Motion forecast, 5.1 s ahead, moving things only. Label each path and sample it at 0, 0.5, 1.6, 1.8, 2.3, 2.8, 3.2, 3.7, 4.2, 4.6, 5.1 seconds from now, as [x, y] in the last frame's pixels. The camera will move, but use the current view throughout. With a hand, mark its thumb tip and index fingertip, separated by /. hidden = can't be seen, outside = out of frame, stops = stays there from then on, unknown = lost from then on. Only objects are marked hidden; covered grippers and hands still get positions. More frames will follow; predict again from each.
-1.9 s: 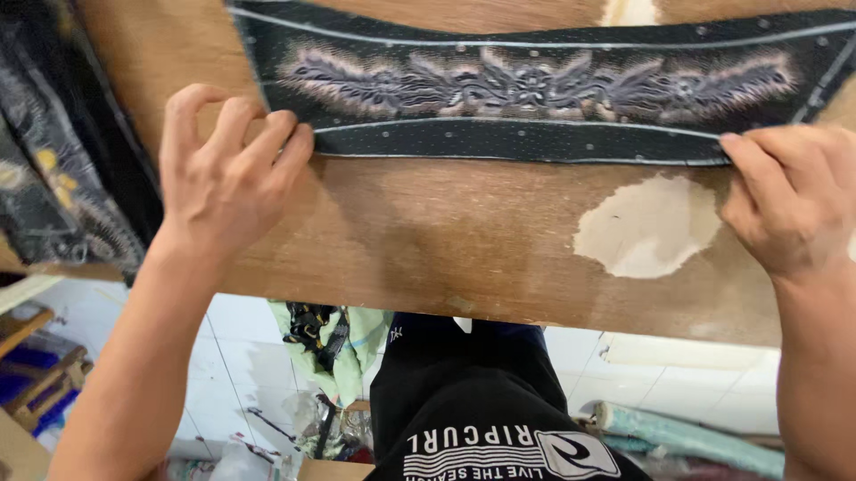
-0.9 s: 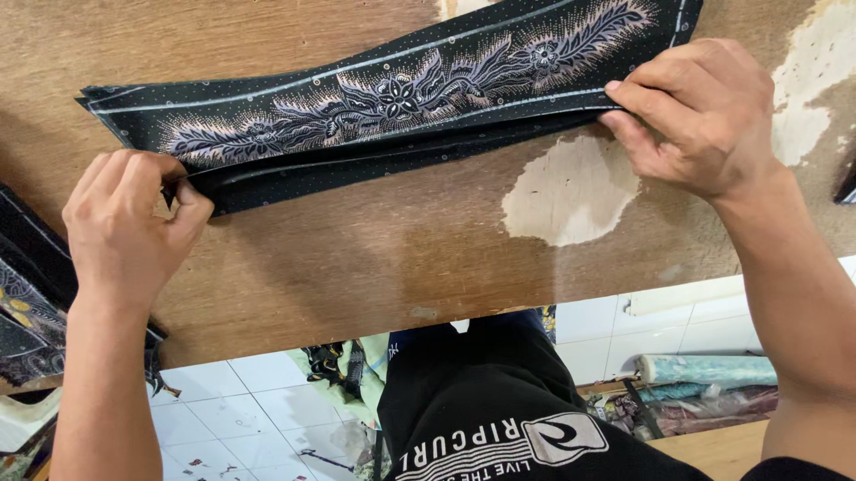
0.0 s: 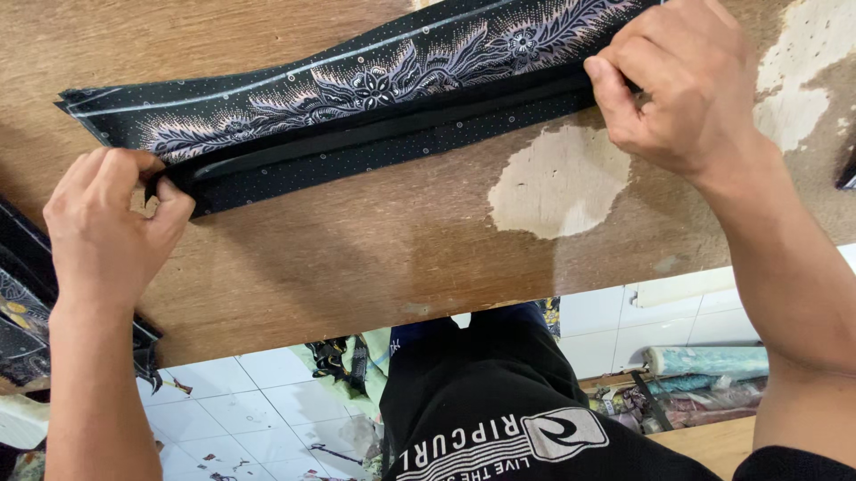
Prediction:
left hand: [162, 182]/[149, 186] [175, 190]/[163, 191] [193, 201]/[195, 194] [186, 203]/[186, 197] [187, 203]/[179, 195] [137, 196]/[128, 202] [184, 210]/[185, 198] [184, 214]/[189, 205] [140, 206]/[147, 197] [159, 205]/[166, 196] [159, 203]/[164, 196]
right hand: [612, 68]/[617, 79] [609, 66]/[618, 71] [619, 76]/[599, 78] [626, 72]/[604, 77] [647, 82]/[617, 76] [681, 53]/[656, 53] [633, 75]/[611, 77] [633, 76]/[610, 75] [664, 83]/[631, 77] [658, 81]/[625, 76] [665, 83]/[627, 76]

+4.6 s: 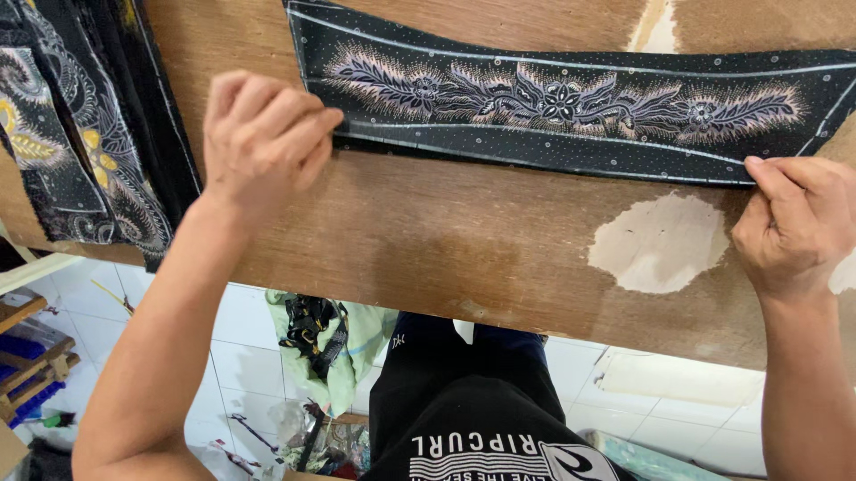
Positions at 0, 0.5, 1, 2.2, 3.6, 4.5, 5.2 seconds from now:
left hand: [315, 120]/[327, 114] [317, 118]/[327, 113] [322, 124]/[321, 120] [306, 134]/[325, 134] [287, 114]/[304, 101] [311, 137]/[312, 126] [332, 122]/[321, 122]
right hand: [776, 188]/[753, 172] [780, 191]/[755, 173] [772, 193]/[750, 173] [812, 160]/[795, 153] [768, 182]/[759, 165] [768, 177]/[760, 170] [765, 171]/[751, 166]

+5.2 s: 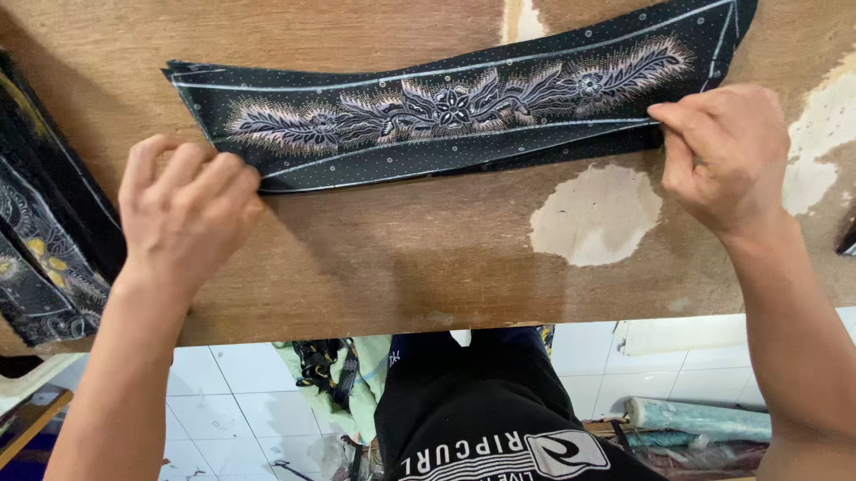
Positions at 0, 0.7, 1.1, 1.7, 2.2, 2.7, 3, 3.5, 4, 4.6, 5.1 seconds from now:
black batik collar piece: [453, 110] [451, 109] [449, 108] [451, 111] [448, 105] [465, 137] [475, 56] [453, 154] [459, 153] [438, 143] [398, 143]
left hand: [252, 175]/[241, 178] [231, 161]/[225, 159] [274, 190]/[262, 170] [263, 166]/[255, 163] [257, 155]/[248, 144] [216, 201]/[229, 179] [59, 149]/[81, 126] [286, 224]/[283, 197] [353, 182]/[298, 118] [324, 173]/[261, 108] [465, 232]/[459, 187]
right hand: [678, 120]/[662, 119] [641, 135]/[651, 117] [646, 112]/[661, 113] [637, 151]/[650, 123] [649, 113]/[662, 126] [731, 143]/[707, 134] [839, 22]/[823, 16] [651, 170]/[660, 144] [569, 143]/[629, 52] outside outside

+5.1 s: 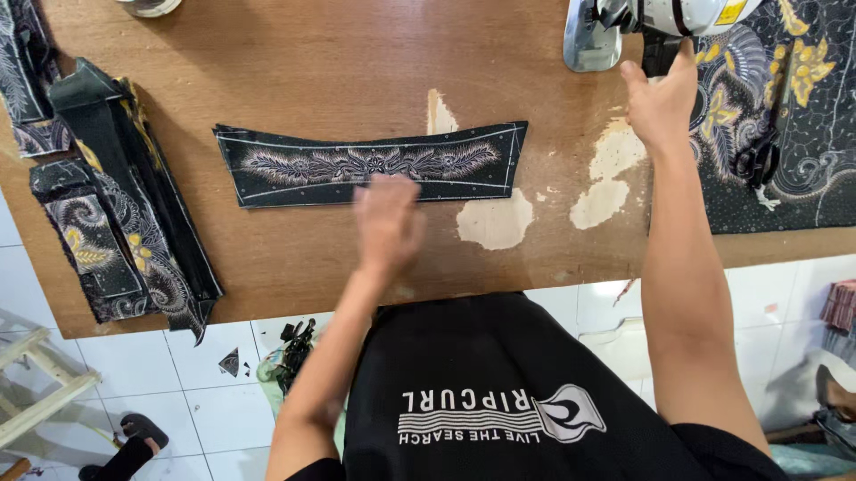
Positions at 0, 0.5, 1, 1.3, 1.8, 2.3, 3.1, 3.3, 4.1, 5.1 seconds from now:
black batik collar piece: [374, 167] [374, 167] [376, 171] [373, 168] [386, 169] [421, 195] [405, 191] [405, 190] [414, 188] [419, 190]
white electric rotary fabric cutter: [662, 16] outside outside outside outside [669, 65] [661, 55] [661, 49] [661, 58] [663, 50]
left hand: [415, 218]/[409, 188] [483, 230]/[479, 210] [526, 194]/[519, 175] [520, 191]/[511, 174] [513, 191]/[510, 185] [535, 246]/[534, 237] [467, 202]/[435, 181] [467, 199]/[435, 178] [535, 229]/[515, 198] [537, 232]/[517, 200]
right hand: [625, 64]/[658, 32] [634, 65]/[660, 20] [643, 65]/[664, 12] [637, 53]/[650, 21] [642, 57]/[651, 47] [651, 128]/[661, 102] [639, 125]/[650, 109] [639, 121]/[647, 106] [635, 112]/[643, 94] [635, 111]/[643, 102]

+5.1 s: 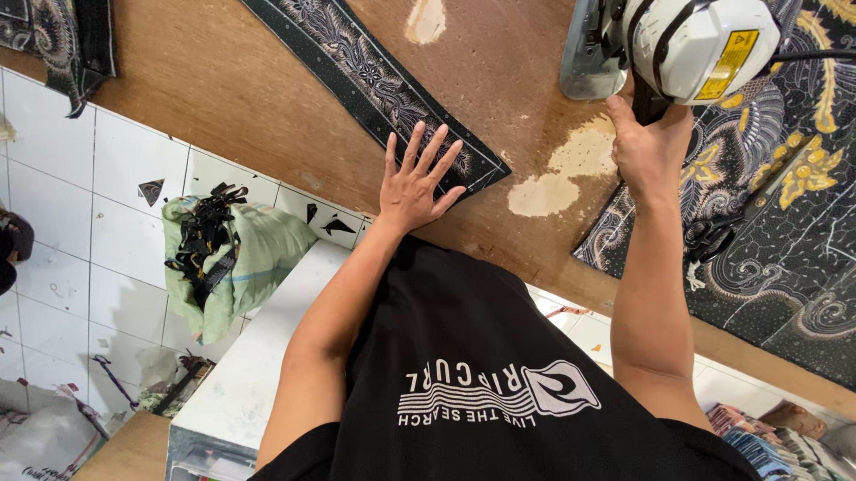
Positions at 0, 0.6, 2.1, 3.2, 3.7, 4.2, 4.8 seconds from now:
white electric rotary fabric cutter: [675, 47] [673, 40] [640, 136] [594, 231] [584, 218] [568, 196] [539, 166]
left hand: [464, 186]/[459, 140] [463, 187]/[457, 141] [468, 186]/[466, 174] [445, 166]/[427, 115] [444, 167]/[428, 117] [443, 168]/[426, 118] [440, 169]/[413, 115]
right hand: [611, 97]/[624, 92] [611, 94]/[623, 90] [599, 196]/[608, 202] [620, 283]/[620, 267] [607, 269]/[608, 250] [579, 251]/[577, 226] [552, 221]/[541, 199]

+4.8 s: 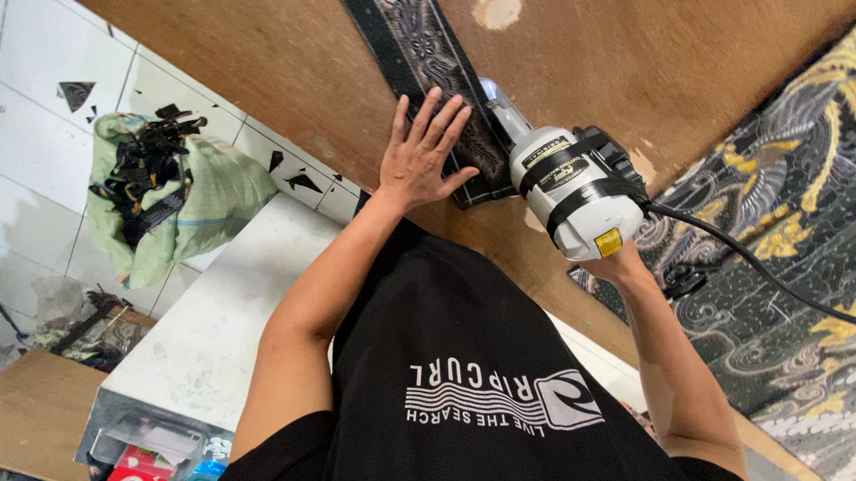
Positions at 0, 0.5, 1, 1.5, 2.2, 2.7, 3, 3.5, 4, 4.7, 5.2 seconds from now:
black batik collar piece: [424, 53] [423, 47] [418, 30] [411, 22] [392, 10] [391, 3] outside [397, 8] [402, 29] stops
white electric rotary fabric cutter: [564, 184] [546, 143] [535, 125] [520, 80] [503, 75] [475, 9] outside outside outside outside [731, 83]
thin black fabric offcut strip: hidden hidden hidden hidden hidden hidden [509, 48] [509, 48] [509, 48] [501, 36] [587, 202]
left hand: [475, 169]/[464, 106] [473, 172]/[454, 108] [444, 103]/[426, 38] [446, 110]/[415, 41] outside outside outside outside outside [488, 52]/[500, 43] [539, 209]/[569, 196]
right hand: [564, 241]/[559, 218] [525, 195]/[525, 178] [523, 184]/[514, 163] [491, 147]/[496, 117] [490, 137]/[485, 110] [454, 80]/[448, 47] [421, 13]/outside outside outside outside [703, 110]/[724, 95]

